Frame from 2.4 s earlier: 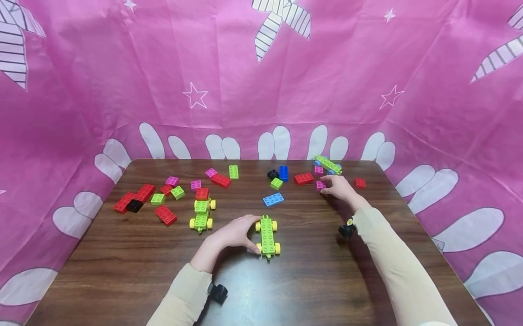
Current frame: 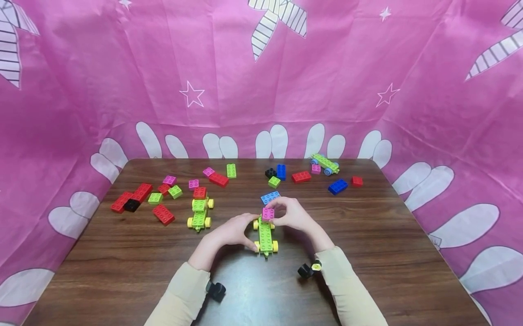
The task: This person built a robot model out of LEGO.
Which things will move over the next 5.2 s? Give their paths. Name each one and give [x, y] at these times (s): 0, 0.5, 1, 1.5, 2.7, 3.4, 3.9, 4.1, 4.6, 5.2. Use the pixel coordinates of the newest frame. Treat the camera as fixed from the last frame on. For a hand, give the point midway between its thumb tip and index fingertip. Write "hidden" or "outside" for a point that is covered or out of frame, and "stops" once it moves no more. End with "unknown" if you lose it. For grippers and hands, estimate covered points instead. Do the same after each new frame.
small pink square brick: [268, 214] [265, 221] stops
right hand: [272, 216] [270, 224] stops

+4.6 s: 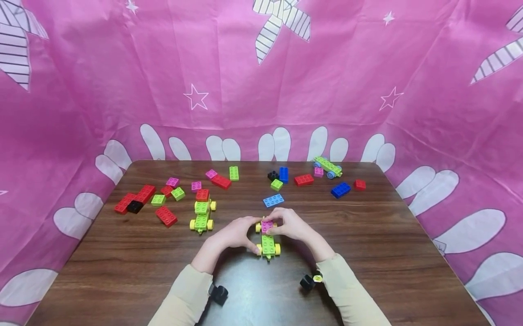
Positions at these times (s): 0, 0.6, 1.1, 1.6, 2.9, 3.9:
left hand: [266, 236] [266, 235] [258, 219] [250, 176] [239, 169] [240, 173]

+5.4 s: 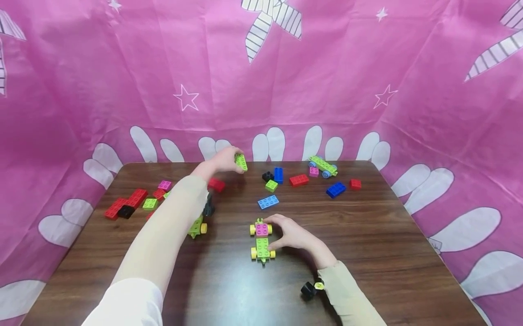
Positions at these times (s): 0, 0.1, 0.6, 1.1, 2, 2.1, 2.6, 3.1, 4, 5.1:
lime green rectangular brick: [241, 162] [242, 164] [250, 174] [256, 193] [258, 226] stops
left hand: [247, 163] [249, 163] [258, 174] [264, 195] [266, 229] [267, 230] stops

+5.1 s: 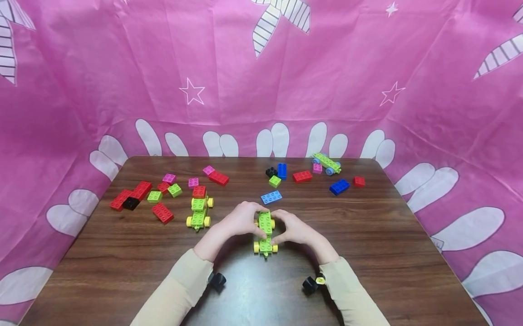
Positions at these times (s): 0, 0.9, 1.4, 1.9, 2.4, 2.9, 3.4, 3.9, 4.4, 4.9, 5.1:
left hand: [274, 226] [273, 226] [273, 226] [274, 226] [274, 226] [274, 226] [274, 225] [272, 223] [257, 216] [229, 210] [214, 205]

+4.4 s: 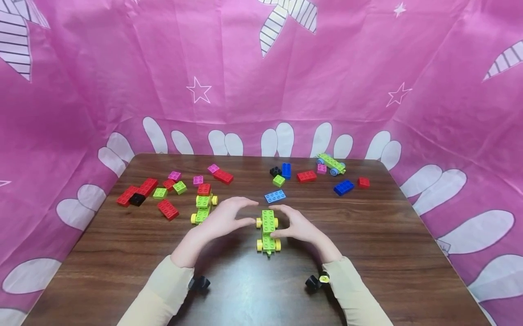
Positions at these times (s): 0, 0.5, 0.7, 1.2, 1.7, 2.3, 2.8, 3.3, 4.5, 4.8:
small red square brick: [169, 184] [169, 184] [169, 184] [169, 184] [169, 184] [169, 184] [170, 183] [171, 182] [170, 172] [179, 169]
left hand: [261, 215] [233, 208] [219, 202] [160, 174] [158, 175] [167, 180] [173, 184] [173, 184] [173, 172] [183, 169]

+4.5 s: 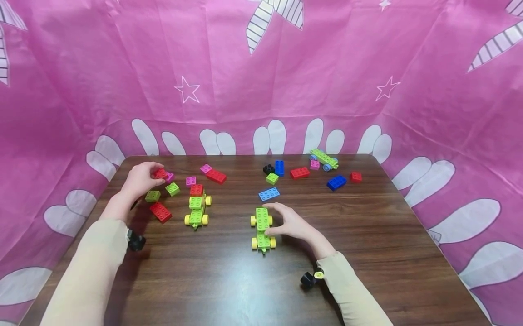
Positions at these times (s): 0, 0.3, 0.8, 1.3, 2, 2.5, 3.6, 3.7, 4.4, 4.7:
small red square brick: [160, 174] [169, 170] [205, 175] [237, 191] [259, 204] [260, 208] stops
left hand: [165, 174] [174, 170] [211, 175] [245, 193] [267, 206] [269, 210] stops

